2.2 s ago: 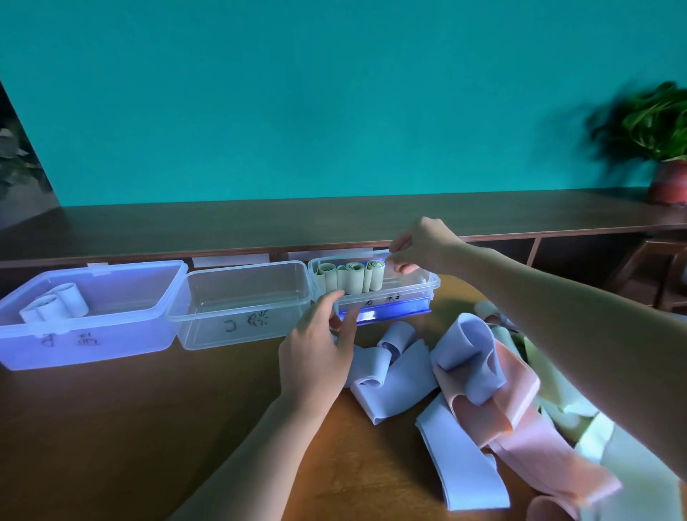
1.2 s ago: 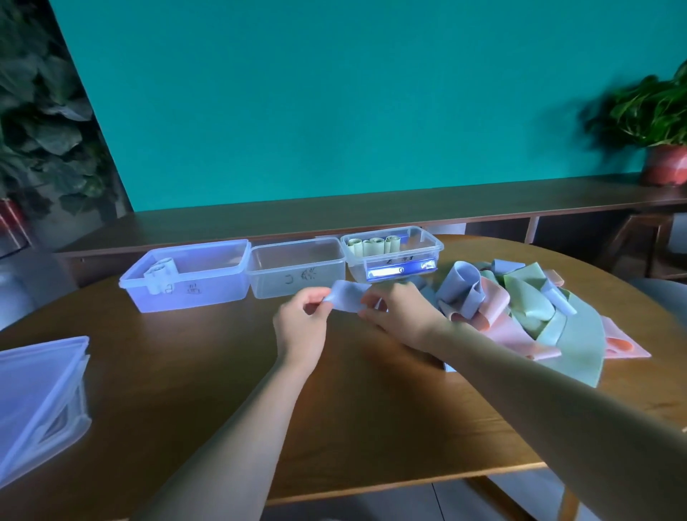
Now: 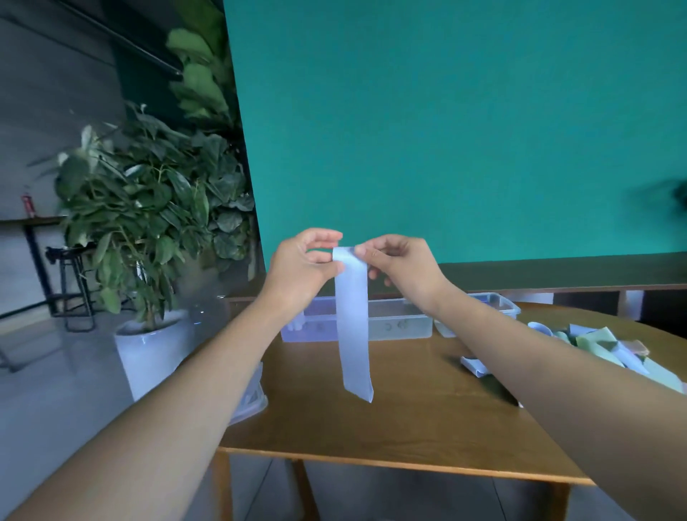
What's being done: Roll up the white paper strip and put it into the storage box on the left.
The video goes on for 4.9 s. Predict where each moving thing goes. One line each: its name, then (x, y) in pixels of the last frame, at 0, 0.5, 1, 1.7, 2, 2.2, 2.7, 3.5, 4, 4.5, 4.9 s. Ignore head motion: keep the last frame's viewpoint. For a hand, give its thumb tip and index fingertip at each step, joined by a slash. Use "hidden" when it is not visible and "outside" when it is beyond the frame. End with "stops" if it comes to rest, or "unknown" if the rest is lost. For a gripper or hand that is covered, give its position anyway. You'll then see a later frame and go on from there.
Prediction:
pale blue-white paper strip: (353, 324) (380, 339) (358, 318) (353, 394) (344, 427) (348, 417) (346, 405) (338, 382) (335, 376) stops
left hand: (341, 266)/(339, 238) (346, 220)/(349, 222) (350, 221)/(354, 220) (329, 290)/(334, 292) (328, 333)/(331, 334) (327, 334)/(330, 336) (324, 338)/(325, 339) (325, 362)/(323, 352) (342, 417)/(342, 414) (337, 408)/(327, 422) (344, 411)/(340, 413)
right hand: (358, 250)/(362, 257) (357, 214)/(357, 215) (370, 216)/(367, 210) (345, 293)/(353, 291) (345, 338)/(346, 336) (342, 338)/(345, 337) (344, 343)/(345, 344) (344, 377)/(342, 369) (351, 424)/(353, 416) (351, 412)/(360, 416) (350, 413)/(358, 417)

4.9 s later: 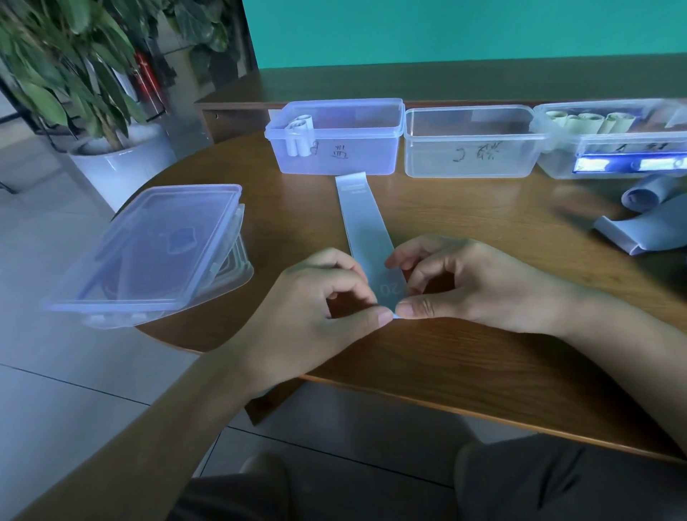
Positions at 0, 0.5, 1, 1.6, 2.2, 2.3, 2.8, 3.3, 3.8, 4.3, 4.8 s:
pale blue-white paper strip: (369, 243) (369, 244) (369, 245) (369, 242) (370, 242) (370, 241) (371, 240) (369, 237) (368, 234) (367, 230) (366, 229)
left hand: (388, 311)/(380, 310) (386, 301)/(377, 313) (378, 302)/(379, 302) (387, 311)/(378, 311) (375, 291)/(385, 297) (379, 296)/(385, 298) (377, 287)/(381, 292) (376, 292)/(375, 282) (371, 280)/(379, 275) (377, 272)/(379, 265) (372, 274)/(373, 266)
right hand: (401, 315)/(411, 315) (404, 318)/(411, 316) (401, 313)/(399, 303) (396, 317)/(395, 309) (392, 300)/(394, 293) (394, 298)/(390, 296) (397, 297)/(389, 297) (394, 280)/(397, 281) (394, 283)/(385, 280) (392, 275)/(386, 270) (393, 265)/(383, 260)

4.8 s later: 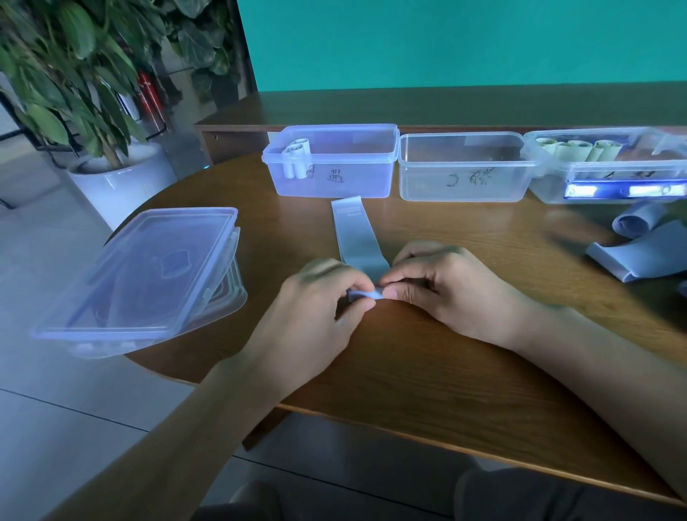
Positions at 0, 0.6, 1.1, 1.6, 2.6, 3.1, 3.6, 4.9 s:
pale blue-white paper strip: (361, 255) (360, 251) (359, 246) (358, 240) (359, 236) (356, 232) (354, 225) (351, 215)
left hand: (367, 300)/(367, 292) (364, 288)/(364, 274) (367, 271)/(367, 267) (365, 270)/(364, 265) (359, 256)/(361, 233) (354, 251)/(357, 229) (352, 241)/(352, 221) (344, 216)/(346, 200)
right hand: (387, 292)/(377, 286) (384, 285)/(374, 277) (382, 284)/(377, 276) (380, 263)/(371, 258) (379, 256)/(369, 241) (376, 249)/(368, 237) (374, 233)/(365, 222) (366, 218)/(358, 212)

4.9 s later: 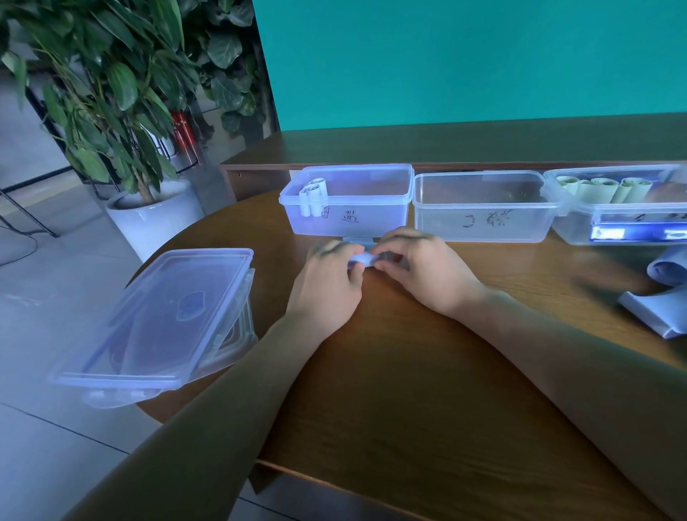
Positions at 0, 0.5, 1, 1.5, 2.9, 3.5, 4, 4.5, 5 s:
pale blue-white paper strip: (364, 257) (362, 253) (362, 247) (375, 275) (370, 262) (362, 247) (354, 212) (338, 169) (315, 206)
left hand: (357, 259)/(359, 242) (356, 257)/(358, 237) (352, 252)/(353, 235) (359, 278)/(362, 265) (364, 264)/(359, 242) (354, 245)/(346, 232) (340, 211)/(336, 203) (292, 168)/(294, 158) (281, 181)/(291, 190)
right hand: (379, 260)/(371, 254) (377, 254)/(369, 244) (373, 251)/(365, 242) (387, 280)/(384, 270) (383, 266)/(379, 254) (381, 260)/(375, 246) (374, 213)/(375, 209) (345, 165)/(351, 160) (307, 189)/(333, 201)

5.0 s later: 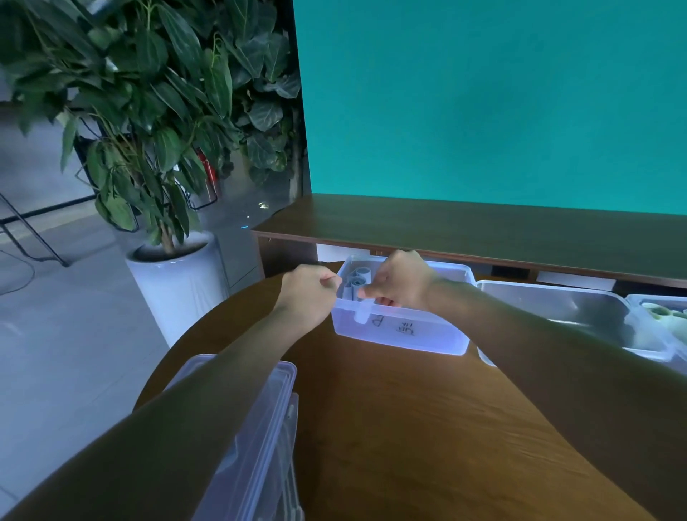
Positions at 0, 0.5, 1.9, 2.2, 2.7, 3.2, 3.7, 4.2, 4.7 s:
pale blue-white paper strip: (364, 308) (353, 312) (349, 309) (349, 308) (350, 307) (351, 307) (351, 308) (356, 310) (357, 310)
left hand: (329, 277)/(338, 287) (329, 278)/(336, 275) (330, 282)/(338, 276) (321, 274)/(332, 271) (321, 273)/(330, 266) (319, 274)/(327, 267) (317, 273)/(328, 267) (327, 279)/(335, 279) (327, 276)/(333, 272)
right hand: (357, 290)/(383, 302) (345, 293)/(371, 292) (360, 298)/(363, 291) (358, 296)/(359, 293) (359, 296)/(361, 290) (362, 297)/(363, 286) (361, 294)/(360, 293) (359, 296)/(357, 296) (362, 296)/(361, 290)

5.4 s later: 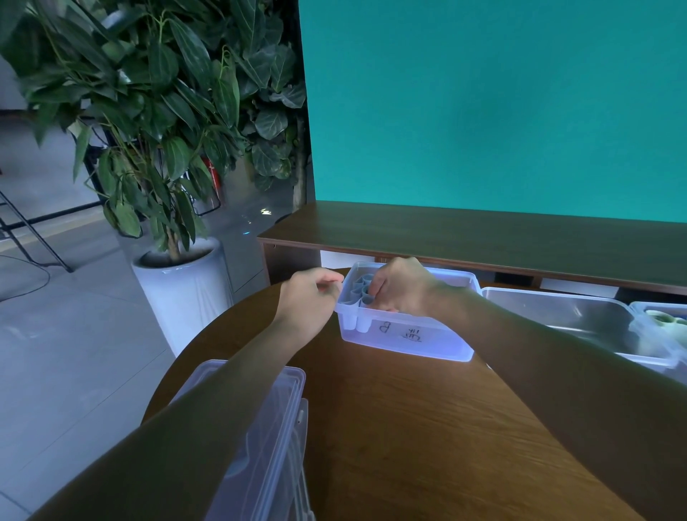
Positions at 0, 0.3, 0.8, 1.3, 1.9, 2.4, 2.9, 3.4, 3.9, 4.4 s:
left hand: (334, 281)/(340, 276) (332, 281)/(340, 275) (374, 283)/(383, 277) outside outside outside outside unknown
right hand: (375, 302)/(373, 299) (376, 307)/(379, 296) (457, 302)/(464, 302) outside outside outside outside unknown

